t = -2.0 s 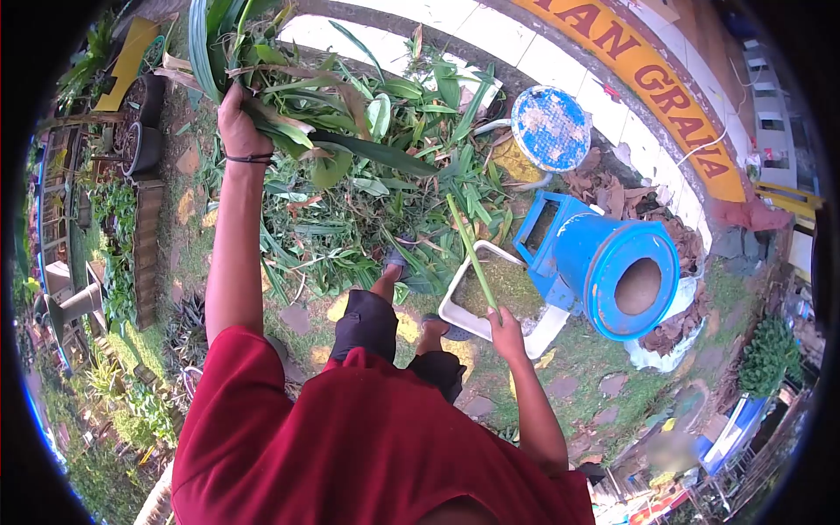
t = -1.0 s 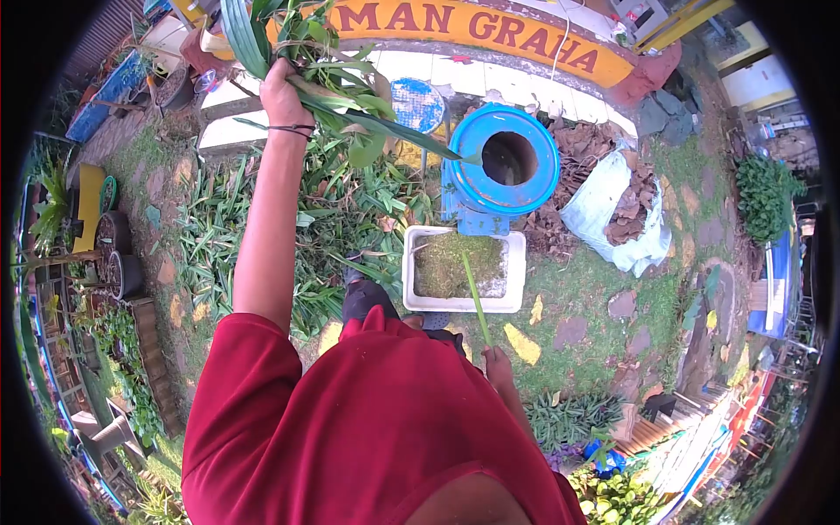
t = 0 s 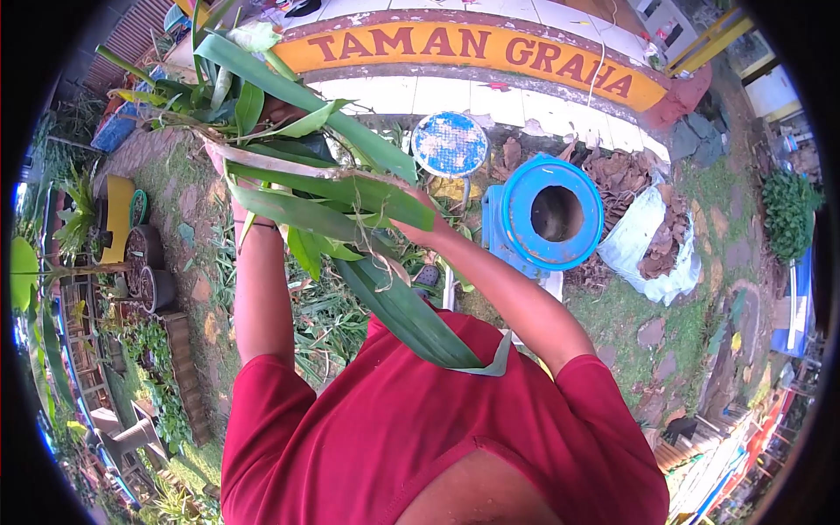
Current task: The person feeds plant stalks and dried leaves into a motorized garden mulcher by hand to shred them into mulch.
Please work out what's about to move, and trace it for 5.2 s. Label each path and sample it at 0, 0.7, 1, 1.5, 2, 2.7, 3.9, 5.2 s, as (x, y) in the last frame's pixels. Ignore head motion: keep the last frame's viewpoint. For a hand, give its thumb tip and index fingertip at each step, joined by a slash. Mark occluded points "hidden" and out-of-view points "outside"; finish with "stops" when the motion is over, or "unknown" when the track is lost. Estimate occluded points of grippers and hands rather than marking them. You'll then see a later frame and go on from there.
bunch of green leaves: (282, 157) (186, 158) (275, 123) (523, 101) (572, 179) (562, 183) (564, 192) (572, 212)
long green plant stalk: (354, 155) (478, 224) (598, 252) (666, 390) (646, 433) (641, 415) (638, 405) (623, 418)
left hand: (230, 136)/(249, 114) (133, 149)/(141, 131) (234, 98)/(248, 84) (517, 83)/(516, 77) (579, 188)/(577, 183) (568, 205)/(564, 199) (579, 225)/(575, 203) (564, 211)/(560, 207)
right hand: (379, 211)/(379, 190) (476, 265)/(475, 269) (555, 292)/(548, 299) (624, 394)/(615, 395) (606, 428)/(595, 430) (600, 413)/(590, 416) (592, 406)/(583, 407) (586, 414)/(576, 416)

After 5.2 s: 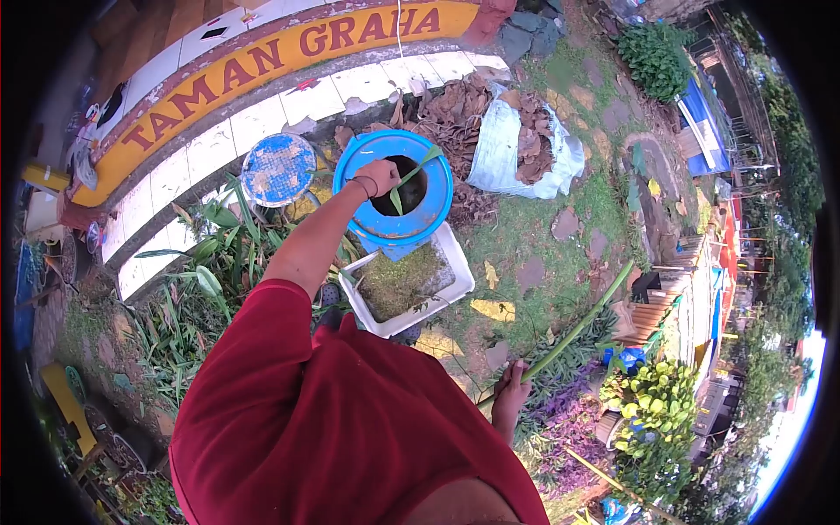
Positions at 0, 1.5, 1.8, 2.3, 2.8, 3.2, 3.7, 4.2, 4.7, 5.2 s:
bunch of green leaves: (407, 177) (327, 154) (341, 150) (349, 158) (317, 168) (306, 249) (299, 301) (285, 304) hidden hidden
long green plant stalk: (564, 344) (545, 317) (543, 316) (543, 317) (533, 316) (487, 313) (459, 322) (456, 321) (478, 274) (208, 234)
left hand: (398, 181)/(394, 179) (314, 151)/(305, 148) (330, 137)/(320, 134) (339, 139)/(328, 136) (305, 160)/(296, 160) (289, 224)/(282, 224) (290, 283)/(287, 279) (271, 289)/(267, 286) (285, 310)/(280, 288) (322, 324)/(328, 299)
right hand: (523, 360)/(515, 367) (516, 337)/(507, 343) (513, 338)/(505, 344) (511, 342)/(503, 350) (503, 343)/(496, 349) (465, 346)/(459, 353) (448, 348)/(447, 355) (444, 345)/(445, 352) (452, 317)/(449, 326) (221, 283)/(232, 270)

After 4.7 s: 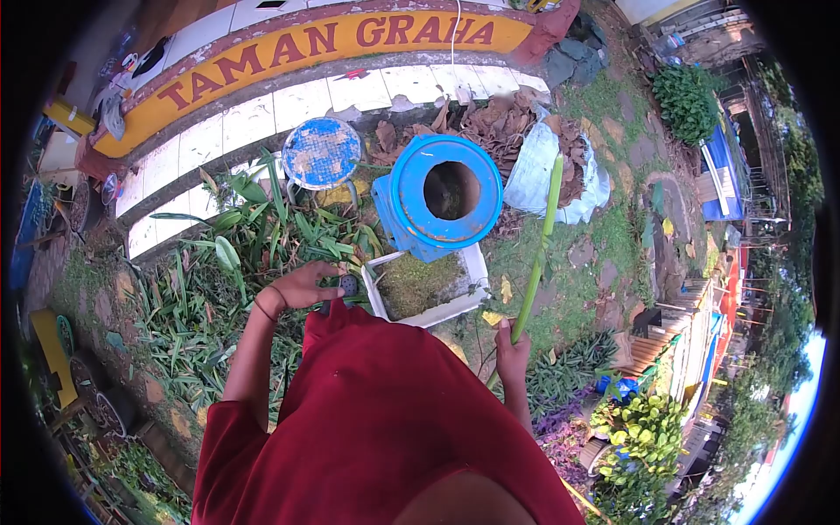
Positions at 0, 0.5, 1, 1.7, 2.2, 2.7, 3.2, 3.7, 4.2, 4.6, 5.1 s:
long green plant stalk: (532, 286) (293, 202) (229, 252) (254, 255) (323, 228) (345, 258) (369, 279) (388, 308) (430, 327) (457, 320) (455, 318)
left hand: (343, 295)/(334, 273) (392, 315)/(400, 291) (317, 307)/(326, 294) (303, 305)/(310, 310) (234, 304)/(226, 312) (363, 257)/(374, 268) (361, 258)/(369, 272) (380, 295)/(381, 314) (350, 305)/(348, 320) (353, 310)/(350, 322) (358, 295)/(356, 305)
right hand: (503, 323)/(497, 331) (318, 258)/(324, 245) (266, 285)/(273, 285) (294, 282)/(299, 274) (356, 266)/(359, 260) (394, 310)/(400, 304) (443, 343)/(451, 338) (452, 350)/(456, 347) (467, 350)/(470, 352) (480, 345)/(486, 348) (481, 342)/(487, 347)

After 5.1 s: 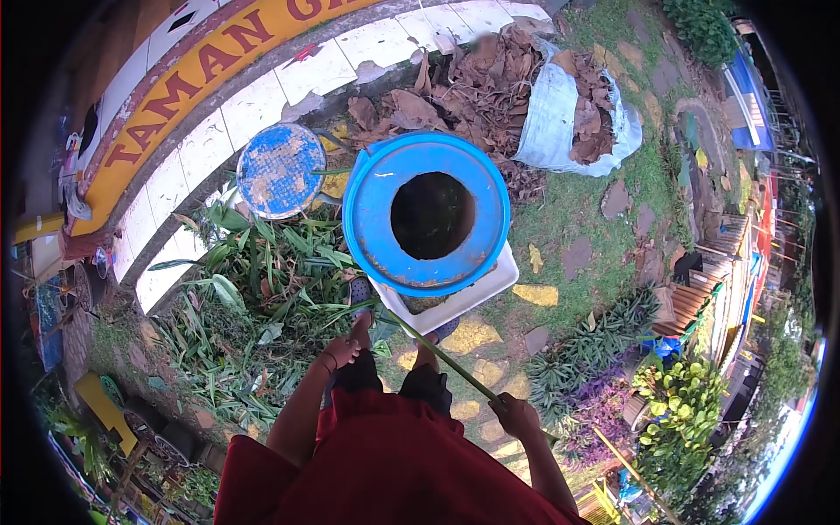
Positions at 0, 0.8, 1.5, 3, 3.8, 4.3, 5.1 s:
long green plant stalk: (462, 373) (465, 367) (473, 375) (482, 305) (455, 277) (450, 288) (458, 283)
left hand: (355, 340)/(357, 348) (358, 337)/(361, 346) (344, 347)/(347, 355) (400, 389)/(394, 393) (386, 378)/(376, 384) (388, 376)/(377, 382) (396, 375)/(385, 381)
right hand: (493, 403)/(501, 403) (494, 398)/(501, 397) (497, 403)/(501, 403) (487, 328)/(483, 332) (455, 283)/(454, 293) (453, 294)/(457, 301) (459, 285)/(463, 293)

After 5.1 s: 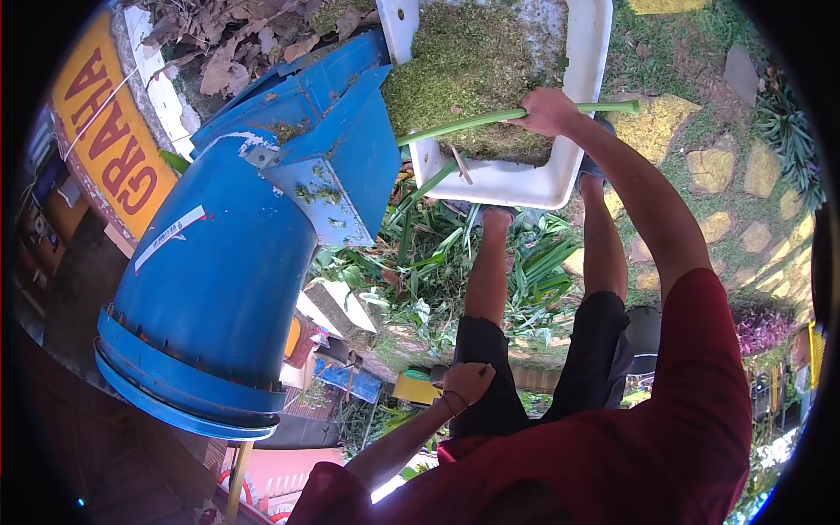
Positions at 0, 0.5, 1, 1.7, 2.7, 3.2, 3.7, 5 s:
long green plant stalk: (505, 115) (500, 101) (520, 108) (519, 181) outside outside outside (432, 464)
left hand: (491, 364)/(484, 373) (495, 365)/(487, 374) (497, 368)/(491, 376) (504, 395)/(499, 397) (527, 507)/(534, 450) (487, 499)/(482, 488) outside (462, 452)/(465, 442)
right hand: (506, 123)/(537, 118) (494, 113)/(531, 109) (540, 111)/(567, 110) (582, 220)/(622, 212) outside outside outside (387, 439)/(385, 462)

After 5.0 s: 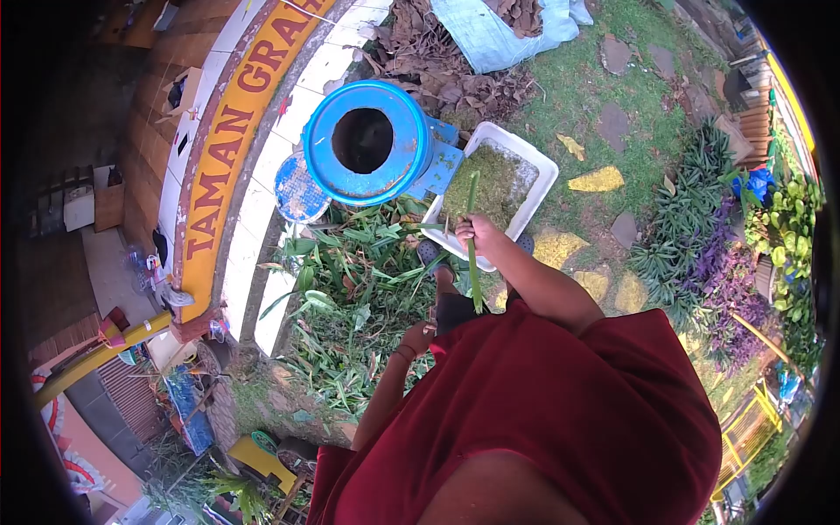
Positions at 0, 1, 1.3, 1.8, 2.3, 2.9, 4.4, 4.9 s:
long green plant stalk: (471, 243) (520, 227) (482, 283) (480, 238) (509, 256) (513, 292) (524, 309) (529, 311)
blue garden mulcher: (375, 147) (375, 147) (375, 147) (375, 147) (375, 147) (389, 139) (443, 174) (441, 173)
left hand: (434, 328)/(434, 326) (441, 340)/(439, 336) (443, 342)/(441, 339) (442, 341)/(438, 334) (364, 290)/(368, 283) (309, 136)/(318, 149) (390, 176)/(368, 178) (389, 177)/(365, 179)
right hand: (463, 216)/(461, 221) (507, 224)/(520, 231) (494, 286)/(509, 281) (488, 254)/(501, 257) (522, 276)/(540, 278) (541, 325)/(552, 338) (526, 354)/(531, 367) (529, 354)/(532, 364)

